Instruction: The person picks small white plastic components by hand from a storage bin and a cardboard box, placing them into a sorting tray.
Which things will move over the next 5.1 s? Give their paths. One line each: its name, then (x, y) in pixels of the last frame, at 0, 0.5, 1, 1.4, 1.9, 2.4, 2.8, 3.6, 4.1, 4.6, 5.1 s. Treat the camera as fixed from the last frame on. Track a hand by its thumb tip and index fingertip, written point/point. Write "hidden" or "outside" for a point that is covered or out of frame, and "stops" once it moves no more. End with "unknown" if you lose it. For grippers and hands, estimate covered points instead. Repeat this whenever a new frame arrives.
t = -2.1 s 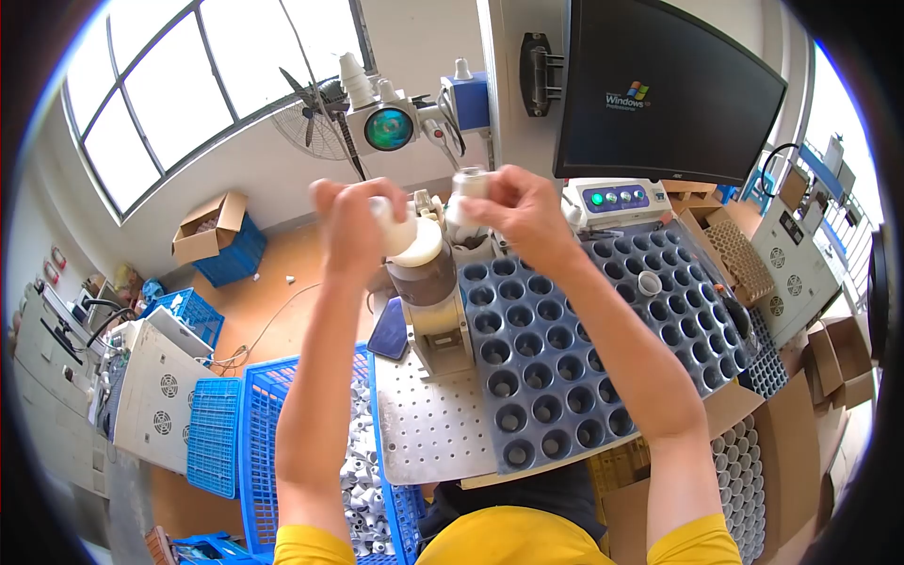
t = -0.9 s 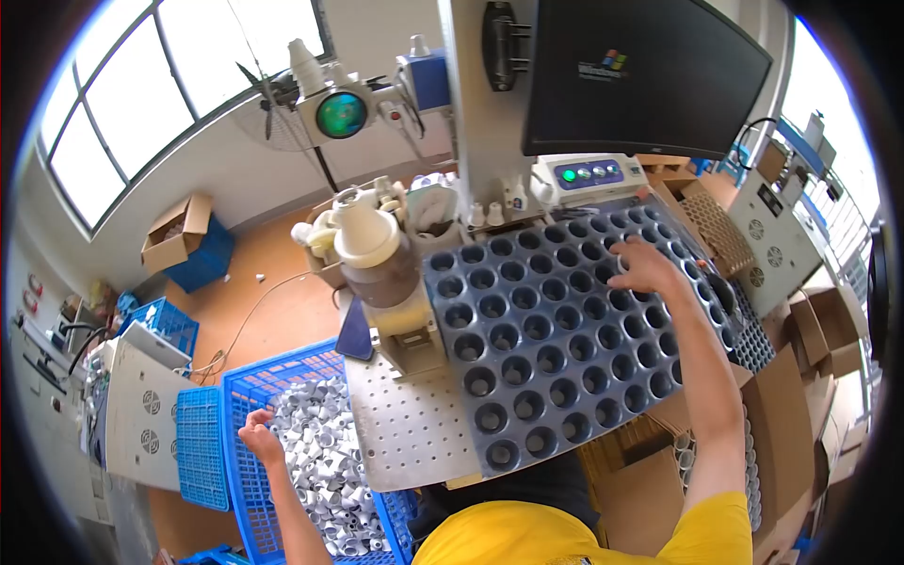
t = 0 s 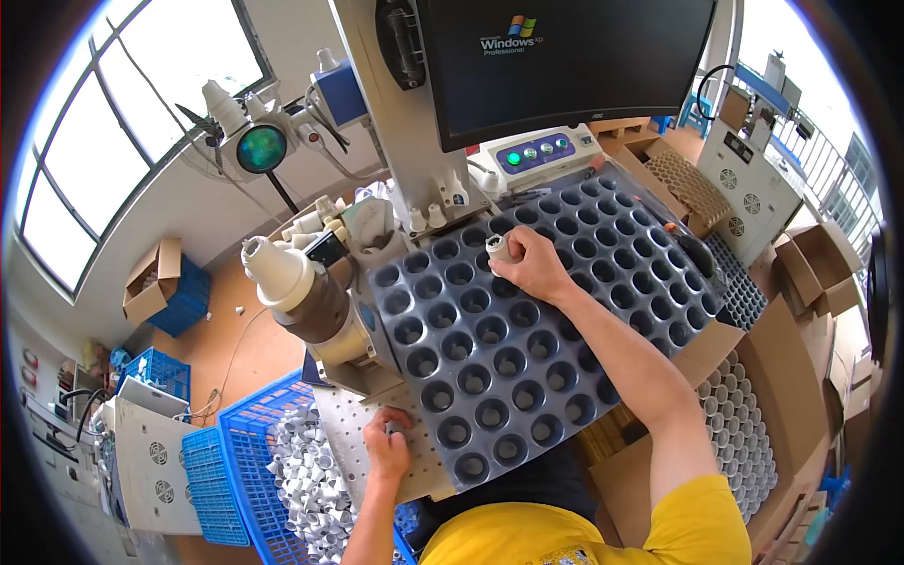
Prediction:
white plastic cone-shaped socket: (273, 267) (273, 267) (273, 267) (273, 267) (273, 267) (260, 272) (237, 447) hidden hidden hidden hidden
white plastic cone-shaped socket: (499, 250) (499, 253) (497, 253) (495, 254) (501, 246) (298, 232) (246, 284) (259, 290) stops
tray filled with white sockets: (734, 431) (734, 431) (734, 431) (734, 431) (734, 431) (734, 431) (734, 431) (734, 431) (734, 431) (721, 457) (716, 448)
left hand: (394, 438)/(405, 425) (394, 438)/(404, 425) (391, 438)/(404, 424) (393, 438)/(403, 425) (238, 358)/(257, 344) (226, 252)/(252, 258) (216, 439)/(230, 440) (255, 467)/(259, 437) outside/(628, 486) (702, 398)/(699, 398) (685, 389)/(681, 387)
right hand: (495, 263)/(520, 254) (498, 264)/(520, 257) (497, 265)/(519, 257) (497, 264)/(520, 257) (503, 250)/(525, 252) (323, 228)/(353, 226) (268, 287)/(299, 283) (694, 294)/(699, 304) (741, 491)/(743, 494) (745, 519)/(742, 521) (741, 517)/(739, 521)

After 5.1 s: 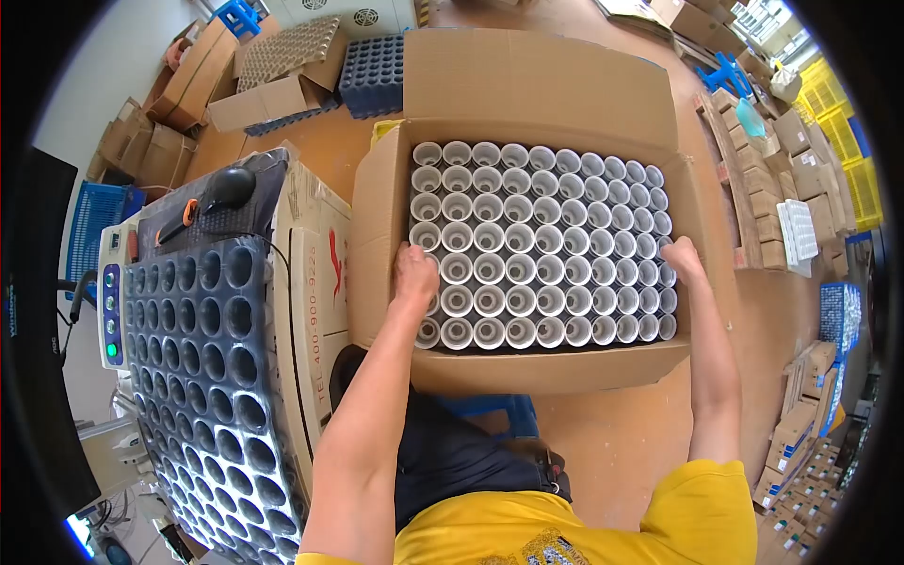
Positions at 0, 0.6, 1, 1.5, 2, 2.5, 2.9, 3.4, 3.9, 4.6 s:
tray filled with white sockets: (545, 244) (545, 243) (546, 243) (552, 248) (594, 252) (287, 454) (214, 542) (254, 401) (210, 465) (247, 501)
left hand: (422, 259)/(421, 256) (413, 260)/(409, 245) (413, 257)/(416, 253) (416, 249)/(413, 247) (392, 203)/(386, 203) outside outside outside outside outside
right hand: (670, 253)/(673, 255) (672, 250)/(677, 248) (672, 250)/(678, 244) (672, 245)/(675, 237) (742, 219)/(735, 206) (717, 30)/outside (76, 177)/(77, 175) (159, 230)/(167, 218) (129, 308)/(124, 254) (132, 508)/(110, 477)

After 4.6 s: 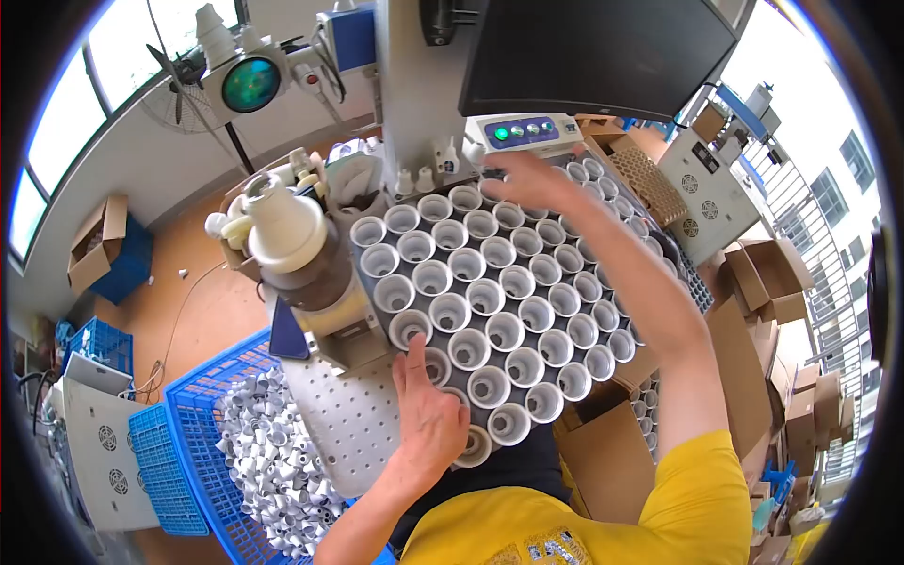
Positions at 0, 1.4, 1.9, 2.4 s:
white plastic cone-shaped socket: (278, 215) (212, 485) hidden hidden
white plastic cone-shaped socket: (493, 179) (345, 341) (377, 331) (408, 322)
left hand: (456, 408)/(446, 397) (192, 471)/(195, 468) unknown
right hand: (486, 192)/(484, 164) (336, 251)/(358, 232) unknown

